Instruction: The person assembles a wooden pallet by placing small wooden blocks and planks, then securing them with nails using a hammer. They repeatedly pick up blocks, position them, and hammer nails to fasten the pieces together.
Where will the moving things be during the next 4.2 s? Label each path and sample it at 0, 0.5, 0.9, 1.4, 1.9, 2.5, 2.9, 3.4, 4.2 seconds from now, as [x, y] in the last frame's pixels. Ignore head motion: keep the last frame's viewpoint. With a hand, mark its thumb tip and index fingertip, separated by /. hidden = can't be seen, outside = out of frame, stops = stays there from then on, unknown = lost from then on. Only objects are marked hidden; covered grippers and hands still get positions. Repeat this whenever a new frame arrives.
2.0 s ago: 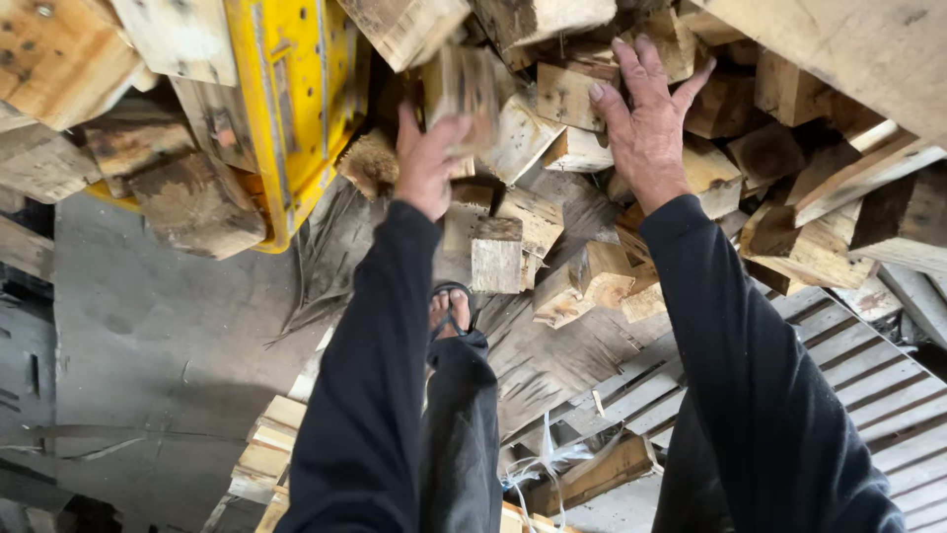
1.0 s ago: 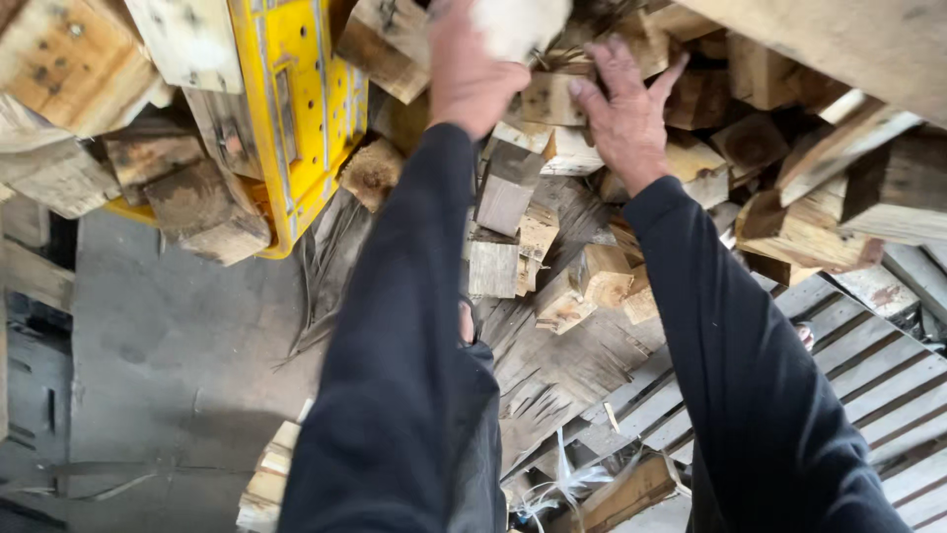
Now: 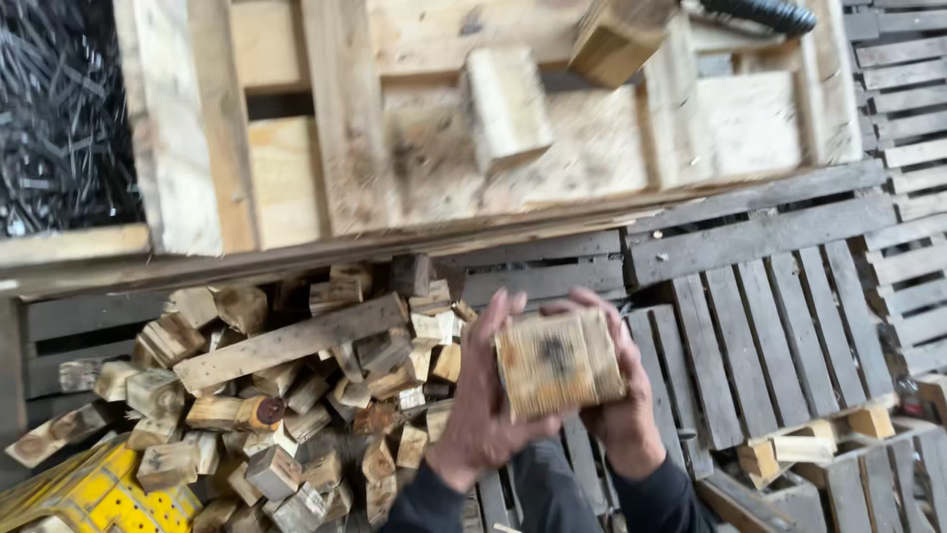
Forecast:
claw hammer with black grip: [747, 12] outside outside [760, 256] [799, 62] outside outside outside hidden
wooden block with dark nail stains: [558, 363] [581, 153] [582, 166] [598, 144] [489, 110] [489, 83] [479, 77] [495, 64] [499, 72]
left hand: [563, 431]/[506, 311] [623, 184]/[549, 117] [619, 183]/[551, 129] [627, 180]/[562, 114] [530, 136]/[443, 78] [529, 113]/[437, 54] [518, 107]/[432, 56] [528, 107]/[432, 54] [539, 110]/[445, 65]
right hand: [625, 340]/[578, 296] [729, 34]/outside [747, 54]/[762, 40] [721, 389]/[720, 364] [726, 258]/[737, 229] [690, 126]/[709, 134] [706, 92]/[699, 108] [692, 76]/[702, 91] outside

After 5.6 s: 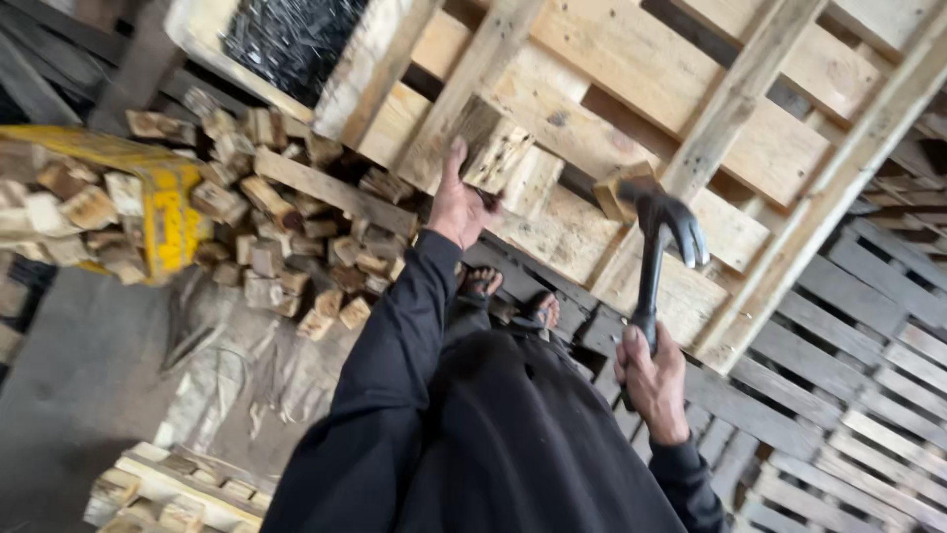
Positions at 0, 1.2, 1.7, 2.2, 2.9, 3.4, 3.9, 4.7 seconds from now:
claw hammer with black grip: [650, 281] [577, 259] [801, 337] [842, 330] [583, 247] [570, 232] [624, 283] [593, 305]
wooden block with dark nail stains: [493, 148] [524, 186] [533, 180] [535, 175] [537, 175] [533, 175] [483, 143] [485, 134]
pale rectangular wooden block: [533, 181] [533, 181] [533, 181] [533, 181] [533, 181] [533, 181] [533, 181] [550, 204]
left hand: [461, 142]/[496, 159] [481, 195]/[472, 203] [534, 217]/[496, 164] [541, 213]/[495, 158] [540, 212]/[495, 157] [541, 212]/[494, 160] [495, 159]/[436, 139] [553, 232]/[518, 210]
right hand: [628, 326]/[625, 333] [575, 303]/[586, 316] [709, 341]/[683, 309] [708, 342]/[684, 292] [591, 295]/[600, 309] [583, 282]/[590, 283] [610, 322]/[604, 331] [585, 344]/[586, 362]

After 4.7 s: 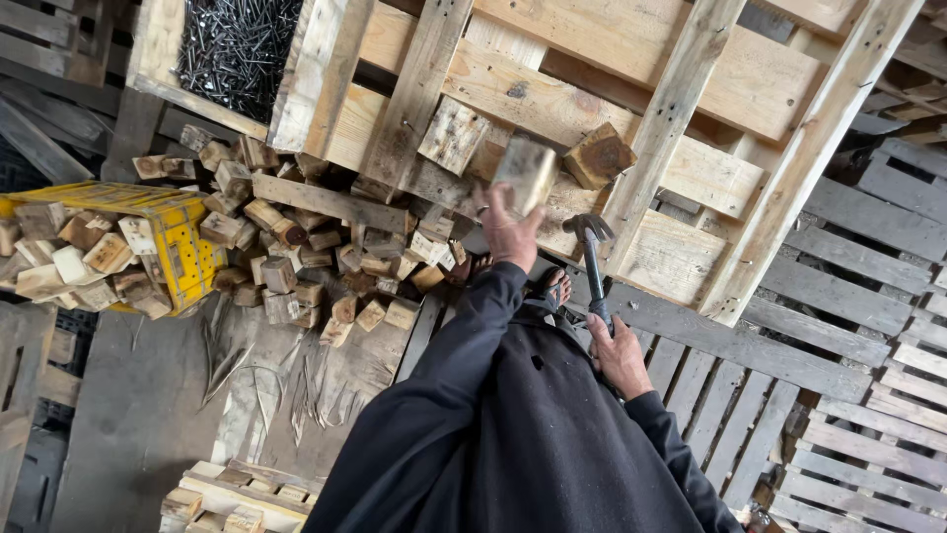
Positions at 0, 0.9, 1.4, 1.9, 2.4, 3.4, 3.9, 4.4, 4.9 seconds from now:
claw hammer with black grip: [593, 274] [594, 278] [772, 279] [717, 164] [738, 159] [726, 142] [540, 166] [611, 221] [527, 165]
pale rectangular wooden block: [524, 175] [454, 144] [455, 138] [457, 139] [456, 134] stops
left hand: [539, 204]/[501, 187] [393, 142]/[445, 158] [477, 182]/[424, 128] [479, 185]/[427, 142] [480, 181]/[428, 139] [482, 171]/[423, 133] [482, 168]/[416, 125] [476, 168]/[406, 119] [482, 165]/[415, 118]
right hand: [589, 316]/[594, 334] [586, 315]/[590, 332] [705, 306]/[680, 257] [609, 207]/[595, 199] [616, 199]/[608, 182] [609, 196]/[598, 171] [540, 214]/[553, 214] [607, 285]/[603, 284] [549, 194]/[561, 217]

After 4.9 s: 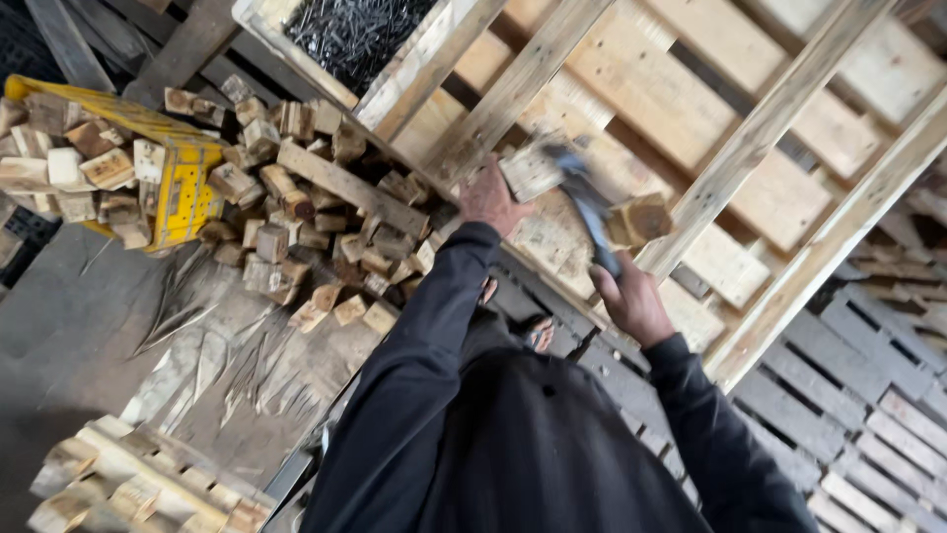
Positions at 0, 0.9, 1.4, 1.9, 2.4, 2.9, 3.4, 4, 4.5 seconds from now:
claw hammer with black grip: [590, 219] [621, 516] [656, 443] [641, 383] [614, 356] [617, 364] [638, 355] [616, 347] [599, 338]
pale rectangular wooden block: [533, 169] [685, 384] [694, 369] stops
wooden block with brown end grain: [638, 221] [638, 221] [638, 221] [605, 266] [566, 256] [564, 262] [564, 260] [584, 255] [590, 240]
left hand: [534, 208]/[487, 147] [625, 401]/[660, 348] [581, 278]/[602, 219] [586, 283]/[570, 217] [538, 310]/[560, 269] [544, 306]/[557, 235] [544, 305]/[559, 232] [572, 296]/[554, 228] [589, 253]/[559, 211]
right hand: [605, 250]/[606, 275] outside [639, 477]/[634, 483] [623, 424]/[615, 433] [598, 399]/[594, 405] [596, 405]/[613, 401] [609, 388]/[618, 390] [600, 391]/[598, 403] [587, 384]/[586, 389]

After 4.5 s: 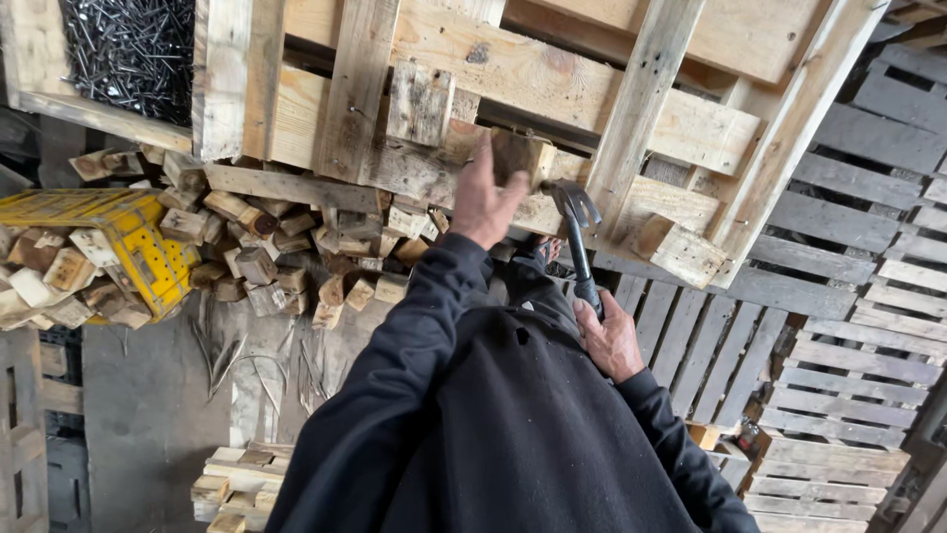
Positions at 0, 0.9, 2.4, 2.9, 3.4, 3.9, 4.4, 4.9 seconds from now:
claw hammer with black grip: [577, 249] [561, 252] [560, 241] [572, 227] [572, 227] [573, 226] [678, 137] [666, 121]
wooden block with brown end grain: [522, 158] [490, 170] [482, 167] [364, 119] [376, 59] [442, 53] [450, 48] [460, 49]
left hand: [531, 167]/[485, 127] [490, 154]/[486, 152] [501, 190]/[448, 141] [341, 130]/[384, 129] [372, 79]/[337, 82] [474, 88]/[388, 33] [483, 96]/[409, 46] [487, 95]/[414, 46]
right hand: [577, 303]/[580, 304] [556, 294]/[568, 305] [554, 279]/[561, 284] [561, 268]/[568, 277] [563, 265]/[572, 278] [565, 270]/[574, 280] [553, 192]/[551, 175] [549, 177]/[542, 136]

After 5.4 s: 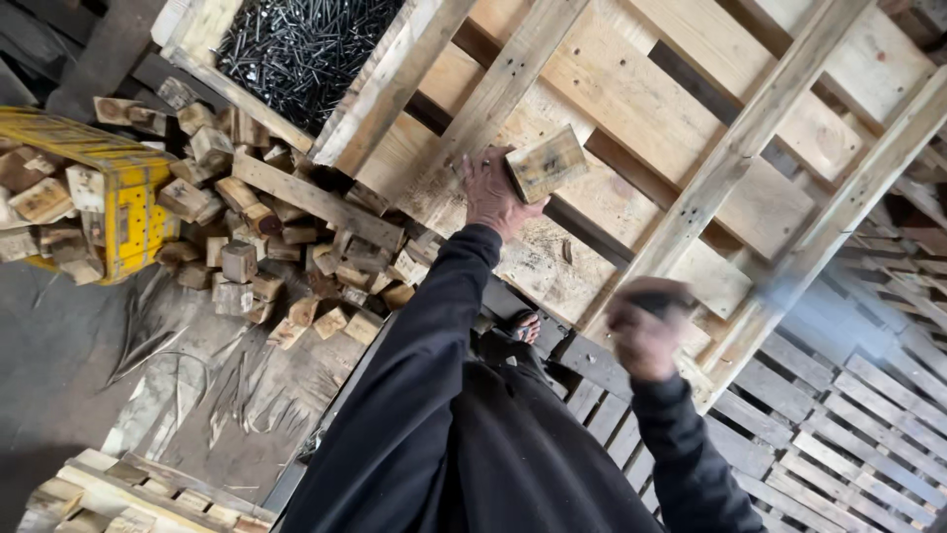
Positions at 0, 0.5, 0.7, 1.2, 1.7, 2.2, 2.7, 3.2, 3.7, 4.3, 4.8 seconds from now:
claw hammer with black grip: [732, 296] [740, 307] [613, 221] [574, 239] [574, 242] [758, 336] [765, 296] [829, 329] [589, 225] [611, 226] [615, 326]
wooden block with brown end grain: [545, 163] [552, 160] [551, 157] [553, 147] [559, 159] [560, 159] [563, 156] [565, 157] [553, 154] [548, 159] [522, 175]
left hand: [552, 202]/[510, 147] [556, 193]/[517, 141] [557, 192]/[514, 135] [552, 192]/[526, 145] [557, 206]/[524, 142] [560, 197]/[524, 142] [561, 196]/[525, 139] [561, 195]/[527, 144] [561, 197]/[520, 133] [556, 193]/[521, 144] [477, 155]/[512, 202]
right hand: [626, 292]/[613, 274] [630, 298]/[621, 284] [614, 280]/[610, 289] [598, 289]/[602, 305] [586, 273]/[564, 291] [639, 340]/[633, 322] [646, 300]/[645, 280] [706, 332]/[670, 278] [603, 279]/[600, 293] [608, 292]/[597, 308] [601, 369]/[587, 379]

